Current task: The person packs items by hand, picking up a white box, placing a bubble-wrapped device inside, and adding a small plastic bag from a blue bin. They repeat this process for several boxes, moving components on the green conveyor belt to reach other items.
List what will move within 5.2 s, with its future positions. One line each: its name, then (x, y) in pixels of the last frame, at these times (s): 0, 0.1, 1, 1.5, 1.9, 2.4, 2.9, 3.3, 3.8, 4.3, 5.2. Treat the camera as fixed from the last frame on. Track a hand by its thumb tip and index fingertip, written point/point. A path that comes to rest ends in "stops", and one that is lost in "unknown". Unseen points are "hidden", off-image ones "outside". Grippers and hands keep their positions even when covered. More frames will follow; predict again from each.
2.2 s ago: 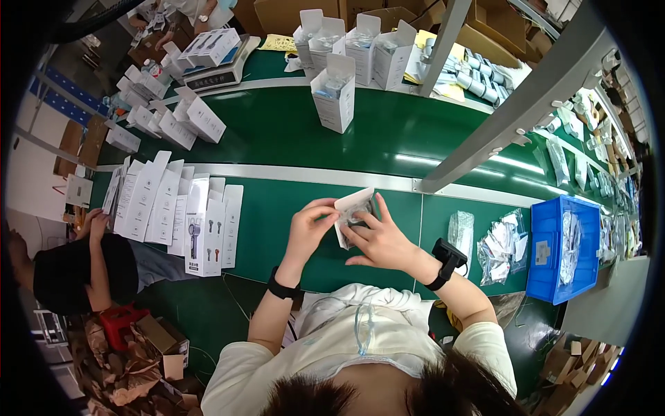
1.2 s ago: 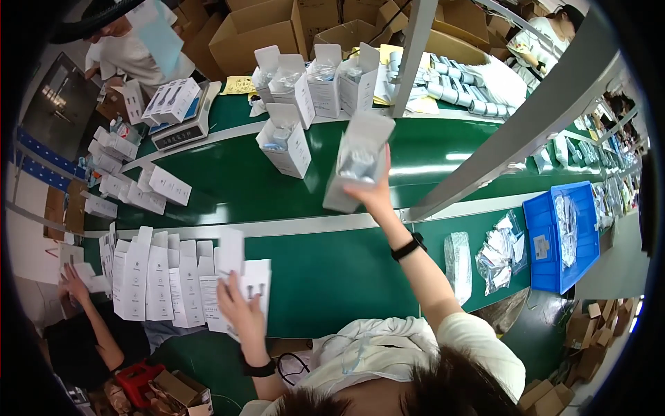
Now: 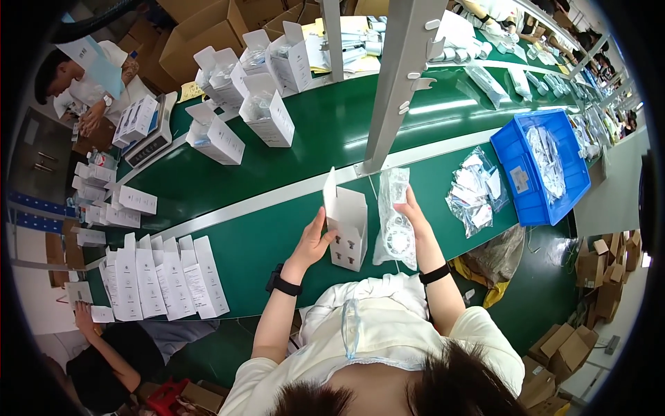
white product box: (347, 224) (350, 223) (338, 209) (314, 233) (311, 230) (294, 240) (282, 238) (250, 110) (205, 135) stops
pile of flat white boxes: (164, 279) (164, 279) (164, 279) (164, 279) (164, 279) (164, 279) (164, 279) (164, 279) (164, 279) (181, 271) (196, 255)
bubble-wrapped handheld fan: (395, 218) (387, 217) (344, 212) (322, 235) (316, 231) hidden hidden hidden hidden hidden hidden
small plastic accessory bag: hidden hidden hidden (488, 181) (384, 196) (318, 229) hidden hidden hidden hidden hidden
left hand: (340, 242)/(324, 203) (348, 242)/(334, 204) (344, 236)/(315, 224) (323, 260)/(295, 241) (315, 241)/(308, 236) (306, 232)/(301, 230) (305, 230)/(298, 226) (299, 319)/(291, 312) (196, 349)/(193, 347) (125, 307)/(133, 301) (139, 297)/(144, 291)
right hand: (395, 208)/(402, 179) (390, 202)/(393, 177) (398, 196)/(399, 181) (490, 185)/(498, 181) (389, 200)/(412, 169) (335, 259)/(328, 245) (331, 234)/(318, 199) (269, 113)/(288, 84) (283, 169)/(286, 146) (228, 274)/(232, 254) (266, 210)/(272, 187)

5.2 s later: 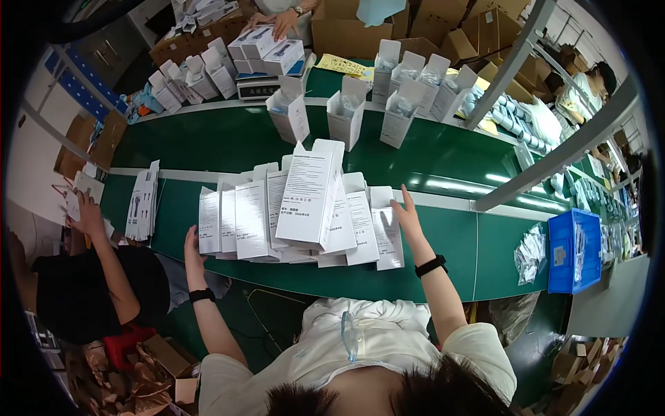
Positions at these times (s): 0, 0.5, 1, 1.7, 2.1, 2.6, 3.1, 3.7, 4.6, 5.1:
white product box: (310, 196) (310, 196) (329, 204) (498, 230) (475, 217) (492, 218) (494, 224) (490, 236) (485, 233) (468, 153)
white product box: hidden hidden hidden hidden hidden hidden hidden hidden (410, 249) (374, 248)
pile of flat white boxes: (299, 216) (295, 230) (344, 226) stops
bubble-wrapped handheld fan: hidden hidden (525, 168) (525, 168) (513, 184) (498, 202) (523, 213) (486, 240) (485, 232) (468, 153)
small plastic accessory bag: hidden hidden hidden hidden hidden hidden hidden (533, 234) (462, 246) hidden
left hand: (191, 231)/(196, 228) (199, 222)/(200, 220) (309, 245)/(304, 200) (474, 262)/(466, 217) (454, 248)/(444, 215) (465, 246)/(467, 218) (473, 243)/(466, 225) (463, 254)/(461, 237) (446, 234)/(440, 216) (377, 253)/(381, 232)
right hand: (392, 204)/(402, 187) (379, 229)/(389, 214) (402, 244)/(404, 226) (512, 214)/(510, 203) (497, 177)/(500, 169) (493, 199)/(499, 174) (504, 226)/(523, 213) (519, 244)/(527, 234) (459, 252)/(470, 216) (443, 179)/(465, 158)

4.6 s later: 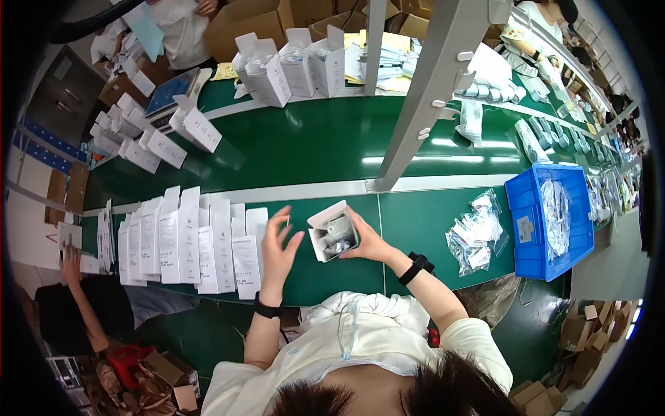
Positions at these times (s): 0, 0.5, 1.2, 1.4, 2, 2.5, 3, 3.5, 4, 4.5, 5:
white product box: (334, 233) (320, 130) (227, 149) stops
white product box: (248, 260) (259, 254) (322, 231) (320, 238) (348, 217) (339, 221) (329, 230) (325, 231) (323, 232) (320, 230) (328, 156)
white product box: hidden hidden hidden hidden hidden hidden hidden (179, 243) (179, 243) (179, 243) (191, 231)
bubble-wrapped handheld fan: (338, 231) (319, 133) (295, 131) (295, 131) hidden hidden hidden hidden hidden hidden hidden
bubble-wrapped handheld fan: (470, 122) (470, 122) (444, 165) (437, 176) (426, 196) (341, 223) (330, 234) (325, 231) (329, 226) (328, 189) (327, 158)
small plastic accessory bag: hidden hidden hidden hidden hidden hidden (486, 222) (360, 221) (324, 244) hidden hidden
left hand: (301, 236)/(288, 218) (268, 259)/(267, 237) (316, 231)/(300, 202) (318, 233)/(301, 212) (347, 237)/(329, 204) (343, 245)/(313, 230) (328, 255)/(316, 237) (317, 252)/(315, 242) (310, 234)/(310, 230) (304, 233)/(298, 222) (208, 263)/(177, 231)
right hand: (339, 252)/(343, 208) (319, 168)/(340, 136) (441, 141)/(447, 127) (431, 169)/(433, 148) (442, 191)/(436, 172) (388, 219)/(389, 205) (471, 199)/(479, 186) (377, 221)/(383, 216) (334, 254)/(330, 244) (338, 267)/(325, 242) (317, 189)/(347, 143)

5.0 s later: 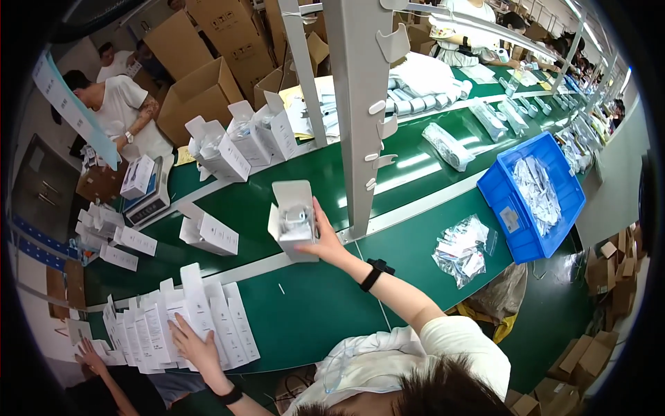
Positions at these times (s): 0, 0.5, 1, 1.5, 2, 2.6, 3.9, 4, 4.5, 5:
white product box: (294, 222) (215, 221) stops
white product box: (191, 312) (310, 308) (312, 302) (329, 255) (322, 266) (344, 281) (306, 301) (301, 300) (289, 223) (303, 186)
white product box: hidden hidden hidden hidden hidden hidden (212, 331) (212, 331) (233, 312) (303, 307)
bubble-wrapped handheld fan: (296, 219) (274, 184) hidden hidden hidden hidden hidden hidden hidden hidden
bubble-wrapped handheld fan: (448, 147) (448, 147) (425, 156) (403, 196) (346, 247) (348, 285) (321, 288) (317, 287) (299, 222) hidden
small plastic accessory bag: hidden hidden hidden hidden hidden (460, 236) (333, 286) (331, 283) hidden hidden
left hand: (214, 338)/(178, 314) (312, 314)/(281, 289) (315, 300)/(294, 274) (342, 273)/(317, 253) (337, 274)/(301, 273) (341, 295)/(314, 285) (318, 277)/(315, 271) (311, 285)/(302, 273) (249, 327)/(217, 305) (300, 301)/(273, 279)
right hand: (296, 250)/(312, 199) (344, 259)/(341, 250) (430, 180)/(434, 162) (406, 193)/(414, 162) (336, 259)/(339, 234) (442, 226)/(445, 208) (339, 312)/(337, 300) (347, 313)/(340, 301) (299, 251)/(315, 201) (319, 265)/(314, 245)

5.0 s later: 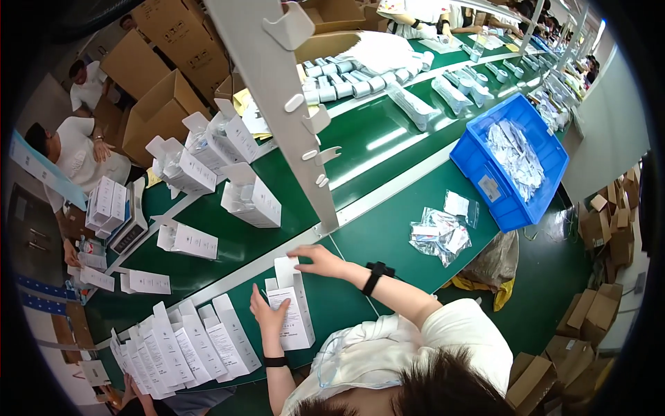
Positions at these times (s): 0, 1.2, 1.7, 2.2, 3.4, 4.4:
white product box: (291, 309) (295, 282) (300, 283) (320, 262) (298, 293) (286, 282)
bubble-wrapped handheld fan: (412, 106) (399, 105) (383, 142) (378, 207) (297, 306) (281, 291)
left hand: (288, 303)/(258, 285) (303, 300)/(269, 271) (309, 301)/(277, 275) (337, 275)/(300, 260) (304, 299)/(292, 295) (248, 336)/(230, 316)
right hand: (299, 264)/(291, 245) (405, 131)/(414, 106) (389, 156)/(393, 134) (377, 203)/(373, 174) (415, 214)/(418, 193) (302, 297)/(292, 243)

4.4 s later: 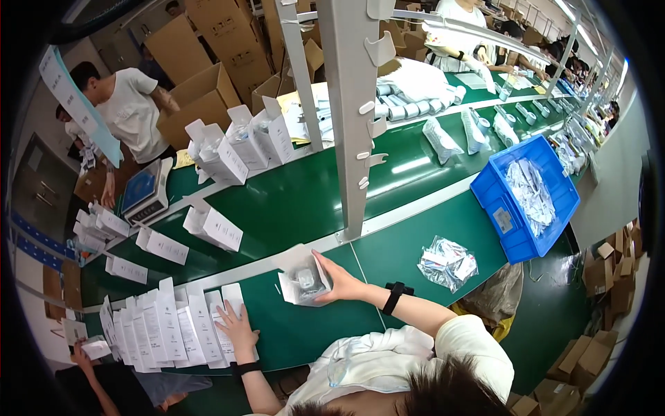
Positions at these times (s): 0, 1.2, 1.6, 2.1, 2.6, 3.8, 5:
white product box: (306, 277) hidden (264, 201) stops
white product box: (231, 324) (289, 317) (329, 272) (342, 263) (355, 267) (354, 269) (334, 279)
bubble-wrapped handheld fan: (442, 139) (429, 138) (418, 194) (403, 230) (396, 258) (396, 248) (340, 292)
left hand: (249, 328)/(236, 305) (287, 311)/(272, 289) (331, 292)/(311, 265) (358, 273)/(331, 262) (370, 275)/(343, 261) (367, 274)/(334, 261) (324, 295)/(319, 291)
right hand: (315, 295)/(315, 243) (423, 161)/(434, 147) (406, 202)/(411, 172) (351, 243)/(388, 227) (358, 258)/(358, 246) (420, 222)/(426, 206) (432, 229)/(436, 219)

